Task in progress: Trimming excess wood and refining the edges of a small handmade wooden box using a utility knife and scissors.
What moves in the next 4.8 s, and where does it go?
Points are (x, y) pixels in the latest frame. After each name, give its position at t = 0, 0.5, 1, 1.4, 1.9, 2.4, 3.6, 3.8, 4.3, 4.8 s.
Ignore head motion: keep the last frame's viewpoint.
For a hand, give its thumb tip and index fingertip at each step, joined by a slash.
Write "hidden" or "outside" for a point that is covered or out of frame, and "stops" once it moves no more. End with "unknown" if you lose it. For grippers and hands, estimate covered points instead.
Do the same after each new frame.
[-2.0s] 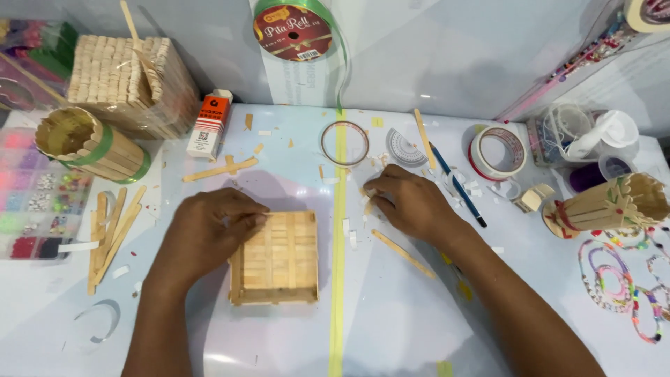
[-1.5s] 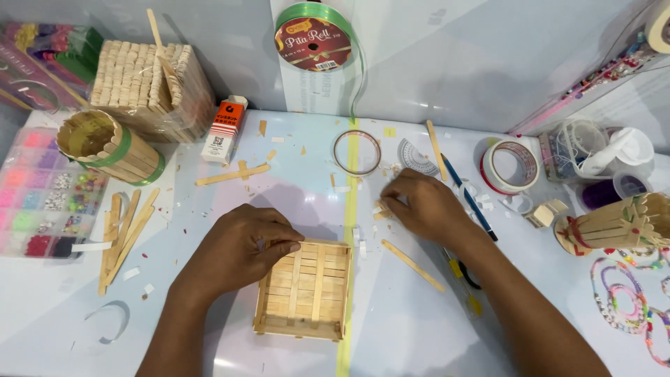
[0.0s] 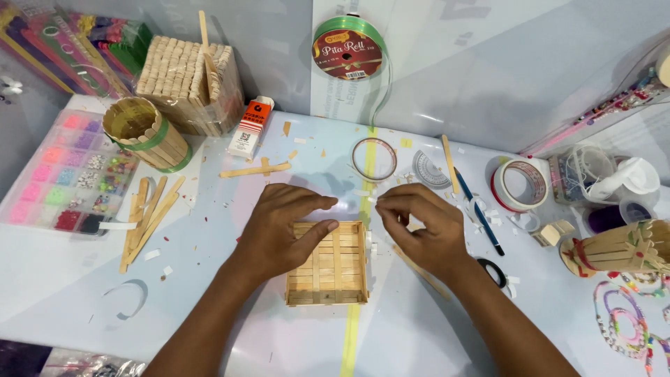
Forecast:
small white tape strip: hidden (336, 213) (338, 214) (342, 219) (344, 223) (340, 222) (337, 221) (341, 224) stops
left hand: (331, 225)/(337, 204) (329, 214)/(337, 205) (327, 214)/(334, 209) (334, 219)/(341, 216) (341, 227)/(349, 213) (333, 222)/(339, 220) (331, 220)/(335, 220) (336, 222)/(338, 224) (337, 226)/(337, 228) (340, 227)/(346, 219)
right hand: (380, 207)/(376, 205) (345, 215)/(339, 218) (349, 214)/(343, 213) (351, 216)/(346, 219) (364, 223)/(361, 230) (347, 223)/(343, 224) (348, 220)/(342, 210) (346, 222)/(338, 219) (361, 214)/(355, 216) (353, 224)/(350, 224)

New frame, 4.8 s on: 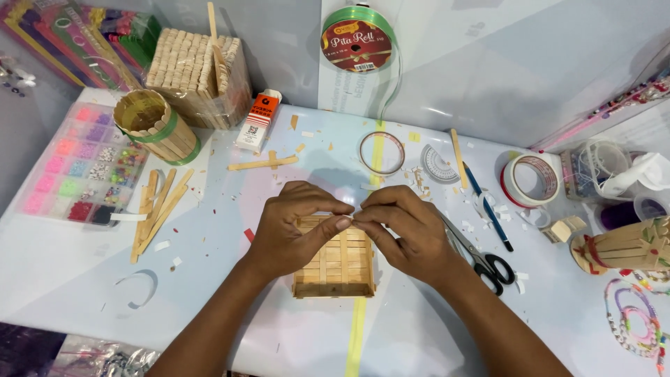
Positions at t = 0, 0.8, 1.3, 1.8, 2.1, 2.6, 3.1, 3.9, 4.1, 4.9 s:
small square popsicle-stick box: (334, 258) (334, 258) (334, 258) (334, 258) (334, 258) (334, 258) (334, 258) (334, 258) (333, 261) (293, 238)
small white tape strip: (351, 218) (335, 205) (348, 218) (351, 223) (349, 222) (351, 221) hidden hidden hidden hidden
left hand: (346, 219)/(352, 211) (328, 206)/(334, 198) (341, 215)/(346, 212) (348, 223)/(352, 219) (347, 224)/(350, 219) (344, 223)/(348, 220) (351, 224)/(353, 224) (333, 226)/(335, 228) (335, 226)/(335, 225) (303, 202)/(304, 202)
right hand: (359, 216)/(357, 216) (404, 201)/(403, 192) (398, 239)/(394, 232) (360, 228)/(354, 222) (359, 223)/(352, 219) (359, 225)/(353, 221) (357, 226)/(351, 225) (436, 209)/(427, 202) (422, 216)/(418, 211) (437, 208)/(440, 205)

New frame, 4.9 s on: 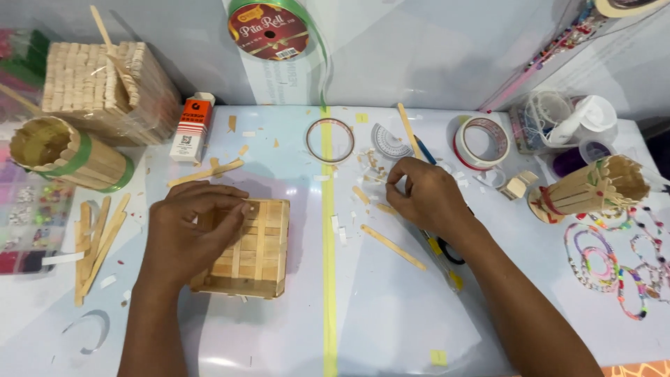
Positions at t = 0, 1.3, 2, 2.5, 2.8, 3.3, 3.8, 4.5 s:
small square popsicle-stick box: (243, 248) (255, 241) (255, 241) (256, 242) (254, 240) (274, 234) stops
short cut popsicle-stick piece: hidden (393, 171) (394, 178) (390, 182) (369, 193) (251, 200) (237, 205) (236, 205)
left hand: (245, 209)/(246, 209) (260, 201)/(262, 199) (325, 255)/(319, 255) (268, 202)/(284, 193) (225, 216)/(236, 189) (236, 211)/(244, 195) (236, 220)/(248, 199) (231, 214)/(243, 200)
right hand: (392, 188)/(394, 185) (407, 176)/(405, 169) (414, 182)/(407, 173) (409, 187)/(401, 177) (389, 189)/(376, 183) (278, 197)/(266, 194) (260, 195)/(250, 194) (253, 196)/(245, 195)

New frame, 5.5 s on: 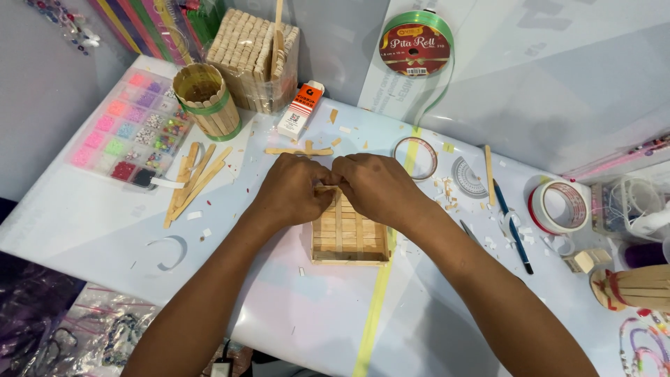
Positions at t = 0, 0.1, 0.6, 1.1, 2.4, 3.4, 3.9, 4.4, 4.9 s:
right hand: (348, 184)/(342, 181) (347, 184)/(341, 182) (361, 162)/(351, 159) (354, 184)/(346, 179) (349, 184)/(343, 181) stops

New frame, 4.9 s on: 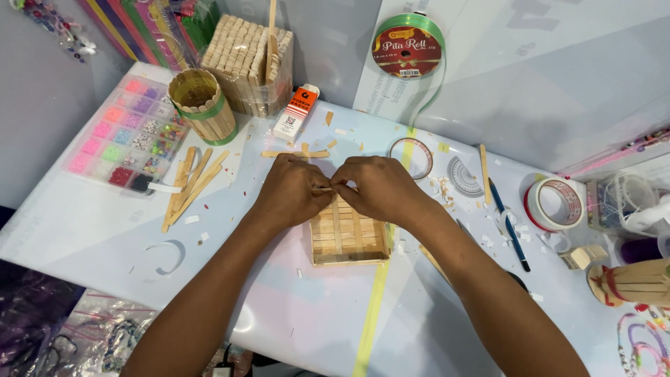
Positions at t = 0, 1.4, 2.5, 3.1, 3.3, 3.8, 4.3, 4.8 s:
right hand: (342, 185)/(335, 184) (343, 183)/(336, 182) (342, 184)/(335, 181) (343, 183)/(337, 181) (343, 184)/(336, 182) (339, 182)/(336, 179) (353, 173)/(344, 171) (344, 185)/(337, 182)

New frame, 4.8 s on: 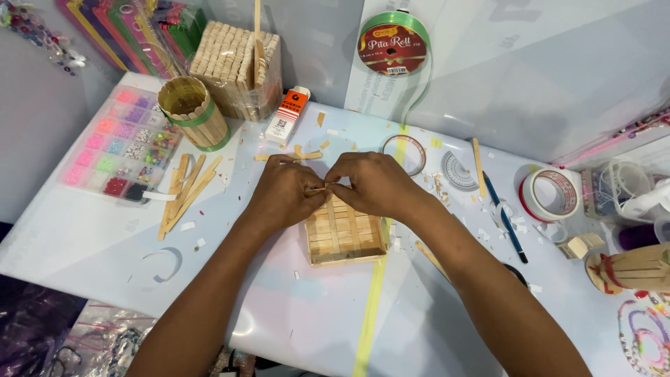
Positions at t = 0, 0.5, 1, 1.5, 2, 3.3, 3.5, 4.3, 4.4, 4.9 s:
small square popsicle-stick box: (344, 225) (346, 225) (345, 225) (346, 225) (344, 225) (344, 218) (345, 207) (349, 209) (352, 207) (364, 208)
left hand: (324, 197)/(327, 190) (321, 198)/(326, 189) (319, 198)/(324, 189) (320, 197)/(324, 188) (328, 194)/(335, 177) (329, 188)/(334, 182) (327, 175)/(328, 169) (326, 189)/(326, 162) (325, 188)/(321, 156) (336, 199)/(334, 160)
right hand: (336, 185)/(329, 183) (336, 184)/(330, 183) (335, 182)/(330, 182) (336, 182)/(331, 183) (360, 184)/(355, 184) (374, 190)/(367, 189) (378, 239)/(372, 239) (392, 235)/(388, 233) (393, 233)/(392, 229) (405, 224)/(400, 221)

